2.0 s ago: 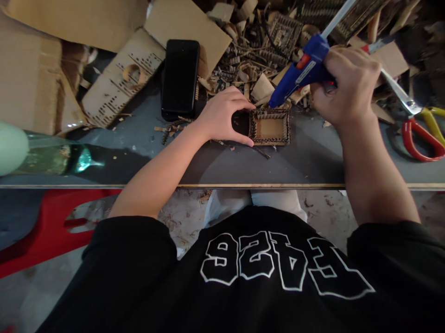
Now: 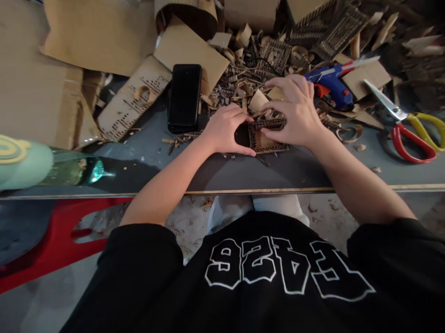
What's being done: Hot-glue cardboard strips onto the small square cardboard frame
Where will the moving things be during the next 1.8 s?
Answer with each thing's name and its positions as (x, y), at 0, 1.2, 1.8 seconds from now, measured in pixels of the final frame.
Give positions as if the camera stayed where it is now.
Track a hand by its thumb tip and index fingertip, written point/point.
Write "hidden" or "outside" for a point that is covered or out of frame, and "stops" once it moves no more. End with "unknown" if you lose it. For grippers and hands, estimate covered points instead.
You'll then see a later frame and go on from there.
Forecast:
right hand: (262, 128)/(259, 115) (258, 130)/(249, 111) (264, 128)/(258, 112)

